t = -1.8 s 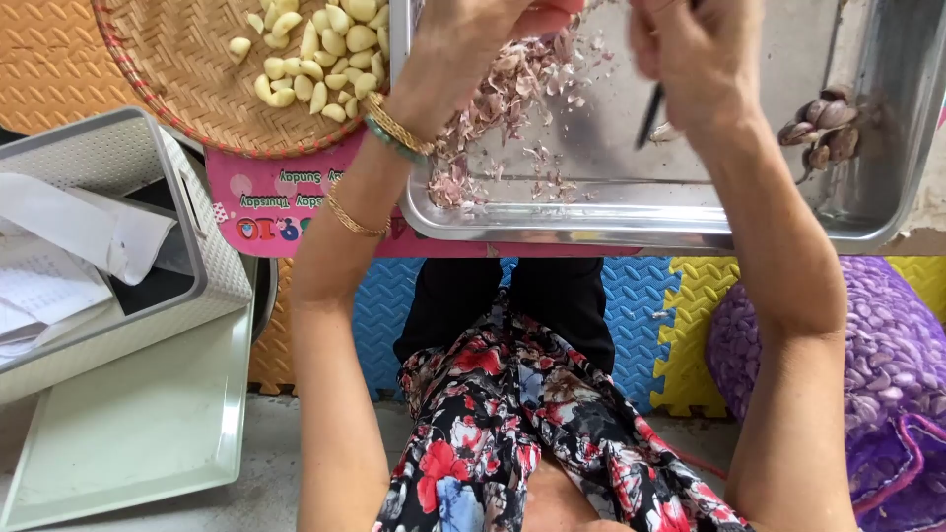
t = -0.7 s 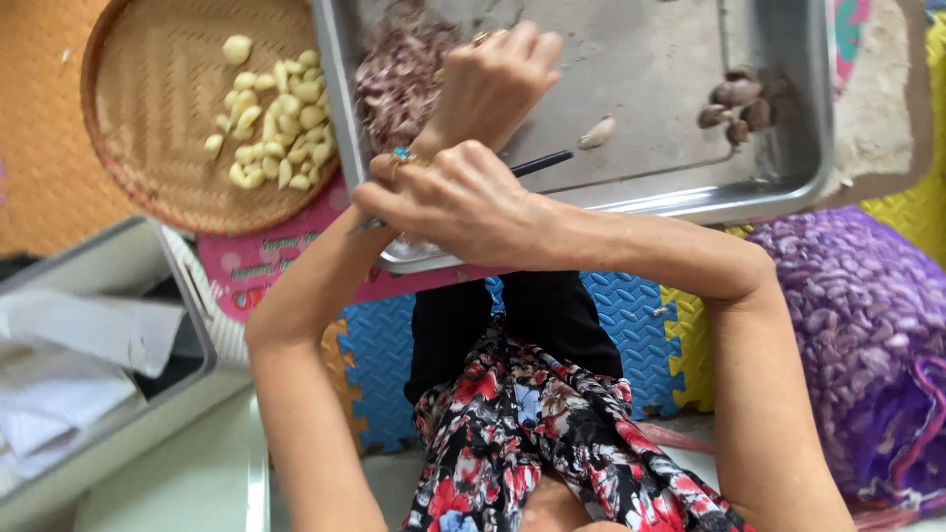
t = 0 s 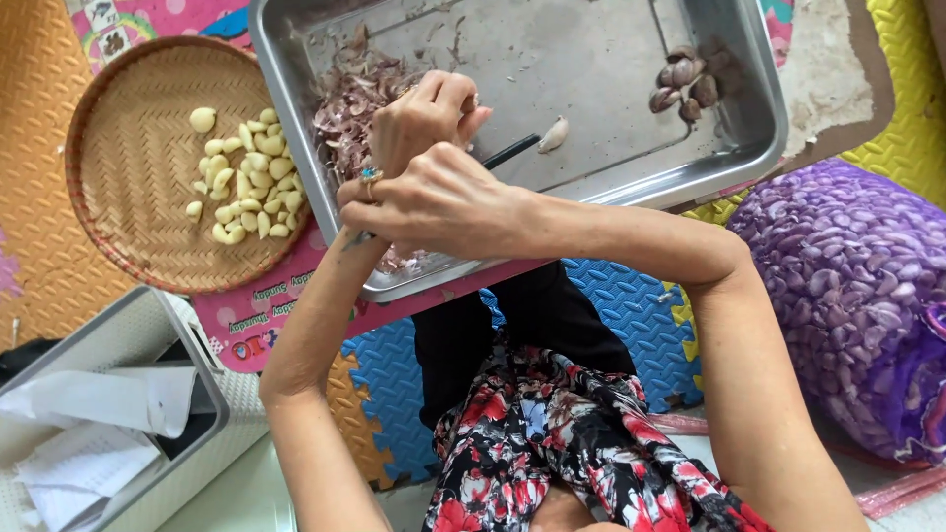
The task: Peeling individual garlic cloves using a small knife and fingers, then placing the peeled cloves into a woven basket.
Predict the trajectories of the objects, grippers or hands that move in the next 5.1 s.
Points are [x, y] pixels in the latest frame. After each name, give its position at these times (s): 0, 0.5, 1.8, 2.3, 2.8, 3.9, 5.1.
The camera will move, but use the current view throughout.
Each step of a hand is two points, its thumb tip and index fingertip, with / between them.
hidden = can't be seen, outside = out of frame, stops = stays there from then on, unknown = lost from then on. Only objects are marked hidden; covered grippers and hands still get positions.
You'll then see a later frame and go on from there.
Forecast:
small black-handled knife: [443, 192] [464, 196] [464, 195] [457, 204] [443, 203] [488, 128] [497, 133]
garlic clove: hidden hidden hidden hidden hidden [415, 58] [410, 77]
left hand: [484, 105]/[462, 105] [498, 76]/[512, 42] [501, 85]/[501, 66] [498, 84]/[498, 69] [473, 63]/[465, 30] [431, 87]/[405, 45] [413, 99]/[391, 57]
right hand: [398, 230]/[364, 208] [413, 189]/[378, 174] [406, 183]/[367, 161] [401, 198]/[368, 178] [380, 201]/[331, 176] [456, 89]/[429, 41] [480, 86]/[437, 55]

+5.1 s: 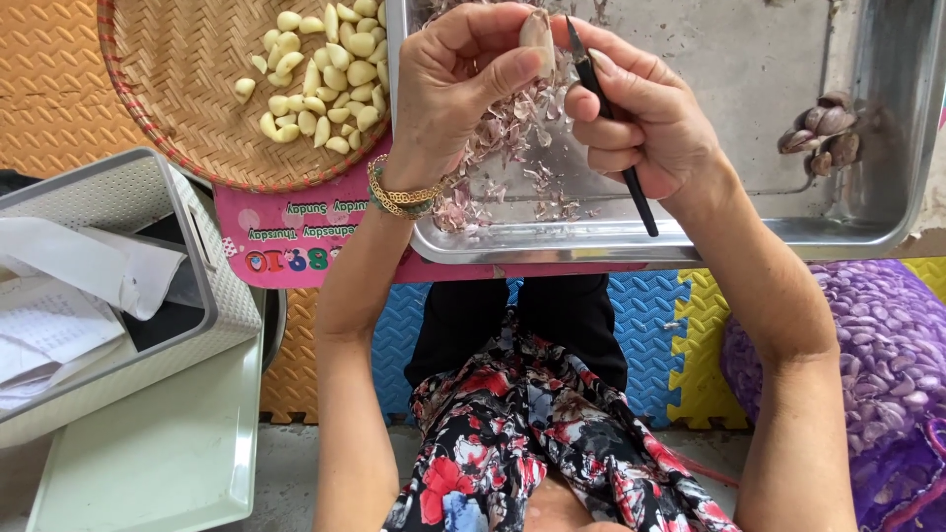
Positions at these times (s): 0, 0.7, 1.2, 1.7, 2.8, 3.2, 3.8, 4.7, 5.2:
small black-handled knife: [610, 126] [605, 120] [592, 130] [594, 128] [593, 131] [598, 127] [589, 131] stops
garlic clove: [538, 43] [536, 49] [538, 43] [536, 46] [530, 49] [526, 38] [522, 38] stops
right hand: [610, 70]/[566, 24] [599, 66]/[574, 13] [572, 82]/[556, 23] [564, 85]/[548, 31] [587, 64]/[576, 17] [587, 70]/[562, 37] [566, 85]/[553, 41] [555, 89]/[541, 47] [563, 82]/[555, 51]

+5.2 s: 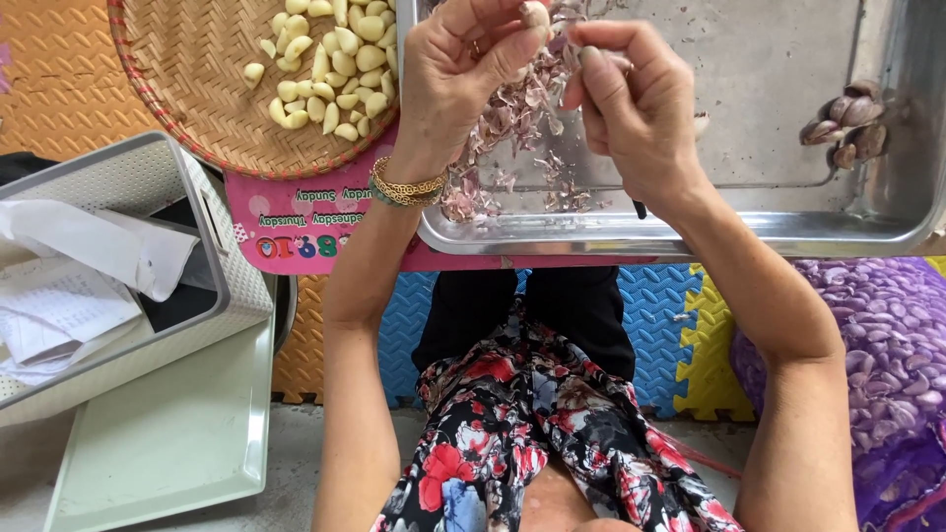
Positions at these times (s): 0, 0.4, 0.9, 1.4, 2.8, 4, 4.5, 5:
garlic clove: [535, 18] [546, 33] stops
left hand: [539, 49]/outside [549, 60]/[550, 13] [554, 68]/[551, 21] [552, 63]/[545, 18] [547, 60]/[544, 16] [548, 61]/[542, 17] [552, 62]/[538, 13] [562, 71]/[546, 7]
right hand: [581, 67]/[573, 35] [572, 81]/[563, 22] [573, 79]/[556, 31] [569, 66]/[559, 17] [574, 64]/[556, 20] [573, 71]/[562, 17] [579, 62]/[563, 17] [589, 62]/[571, 20]

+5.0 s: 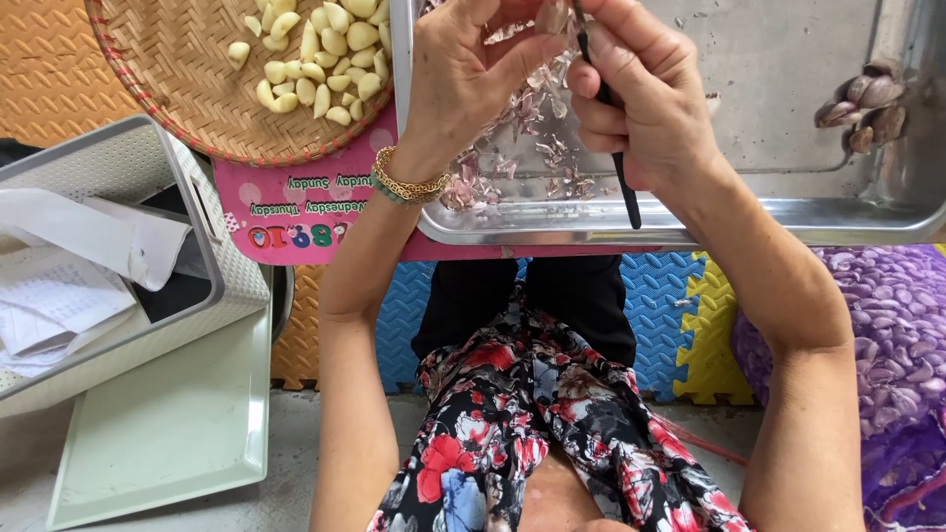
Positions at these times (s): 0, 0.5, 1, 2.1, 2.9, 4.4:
small black-handled knife: [608, 109] [627, 101] [609, 110] [621, 110] [618, 108] [612, 110]
garlic clove: [551, 16] [537, 4] outside [555, 15] [549, 14] [548, 10]
left hand: [569, 51]/outside [542, 38]/outside [548, 35]/outside [559, 46]/outside [556, 46]/outside [553, 34]/outside
right hand: [597, 41]/outside [632, 24]/outside [589, 45]/outside [581, 57]/outside [586, 51]/outside [584, 50]/outside

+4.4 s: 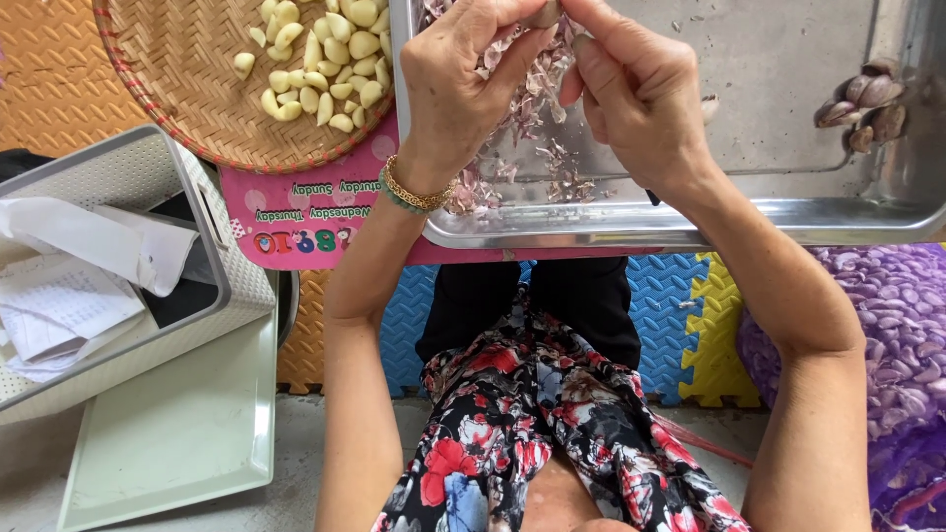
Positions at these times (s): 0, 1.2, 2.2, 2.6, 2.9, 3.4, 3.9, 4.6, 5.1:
small black-handled knife: [609, 112] [603, 108] [630, 99] [630, 109] [602, 118] [631, 112] [614, 106] stops
garlic clove: [544, 13] [537, 4] [537, 9] [529, 7] [528, 10] [524, 5] [540, 9] stops
right hand: [581, 52]/outside [587, 35]/outside [617, 22]/outside [609, 42]/[593, 5] [572, 67]/[558, 12] [599, 52]/[594, 25] [578, 49]/outside [577, 45]/outside [586, 32]/outside

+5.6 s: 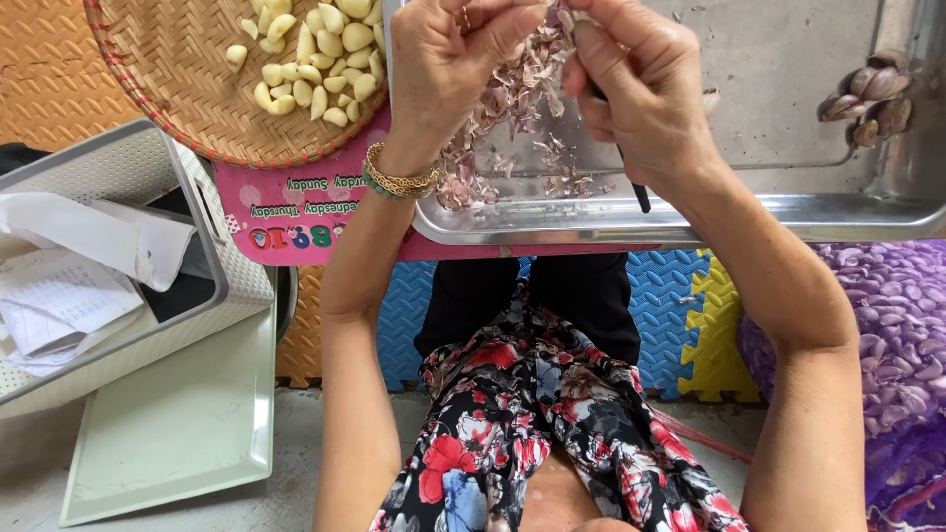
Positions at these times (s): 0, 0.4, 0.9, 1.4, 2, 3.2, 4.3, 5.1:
left hand: [539, 23]/[537, 2] [543, 30]/outside [528, 21]/outside [529, 31]/outside [523, 34]/outside [556, 34]/outside [519, 11]/outside [543, 42]/outside
right hand: [579, 38]/outside [580, 52]/outside [592, 45]/[579, 0] [570, 53]/[552, 0] [594, 42]/[597, 7] [581, 43]/outside [621, 28]/outside [569, 51]/outside

